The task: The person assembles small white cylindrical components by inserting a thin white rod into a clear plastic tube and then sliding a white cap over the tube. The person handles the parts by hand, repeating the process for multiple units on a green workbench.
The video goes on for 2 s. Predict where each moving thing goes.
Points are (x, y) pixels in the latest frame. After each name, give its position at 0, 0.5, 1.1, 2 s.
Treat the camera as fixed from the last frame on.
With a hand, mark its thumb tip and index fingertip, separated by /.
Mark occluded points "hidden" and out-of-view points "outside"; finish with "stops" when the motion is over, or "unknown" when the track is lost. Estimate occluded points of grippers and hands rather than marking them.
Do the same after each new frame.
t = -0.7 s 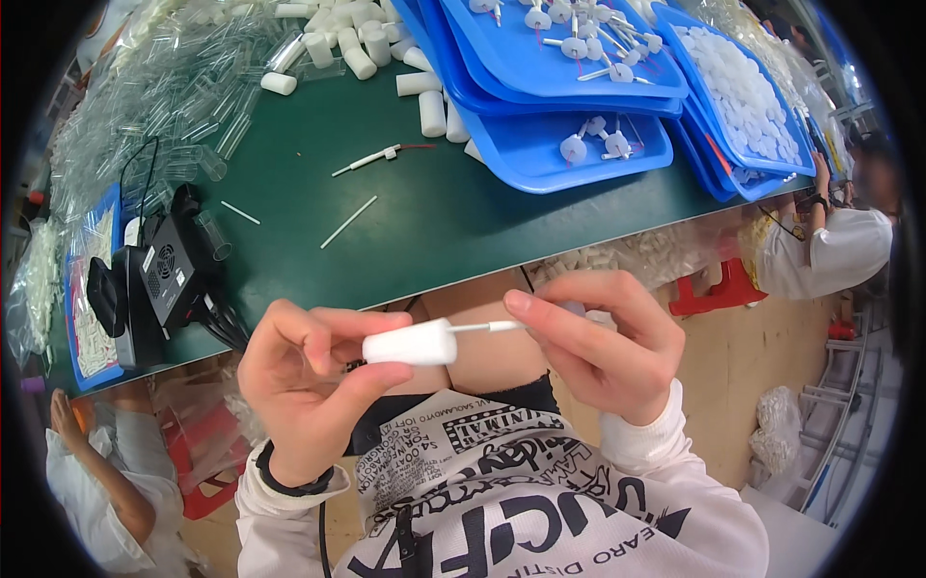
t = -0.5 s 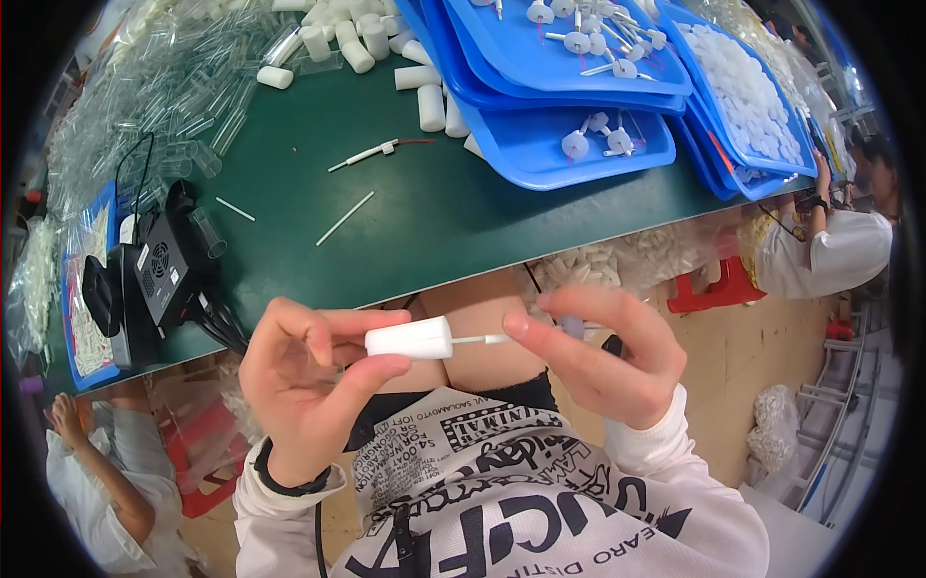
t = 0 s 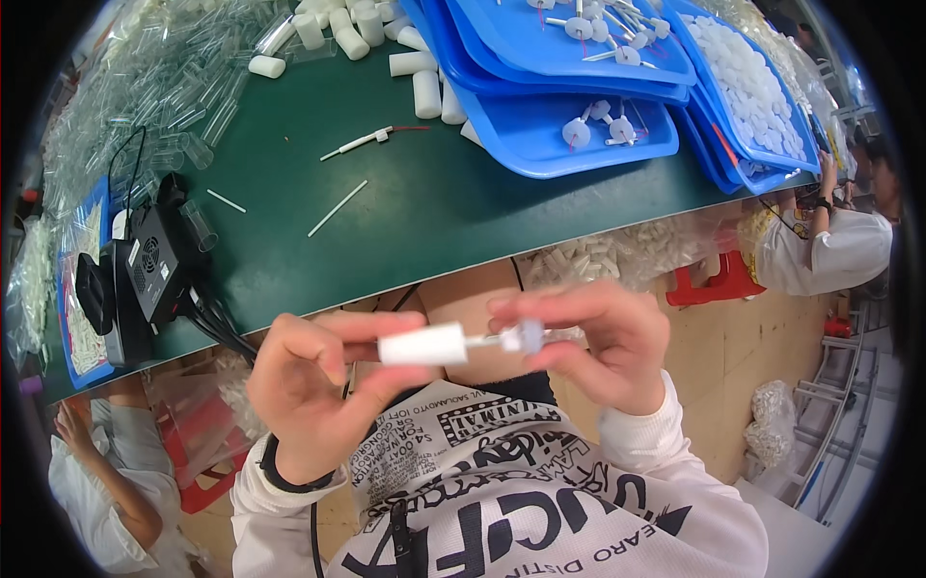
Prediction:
white cylindrical cap: (422, 345) (456, 336) (498, 319) (482, 328)
thin white rod with translucent plug: (495, 340) (475, 337) (497, 321) (498, 323)
clear plastic tube: hidden (395, 348) (425, 336) (434, 346)
clear plastic tube: (566, 338) (547, 339) (561, 324) (545, 342)
left hand: (414, 366)/(341, 363) (447, 350)/(394, 339) (445, 348)/(424, 310) (460, 351)/(447, 317)
right hand: (525, 357)/(519, 303) (488, 353)/(481, 300) (500, 332)/(490, 300) (488, 353)/(476, 302)

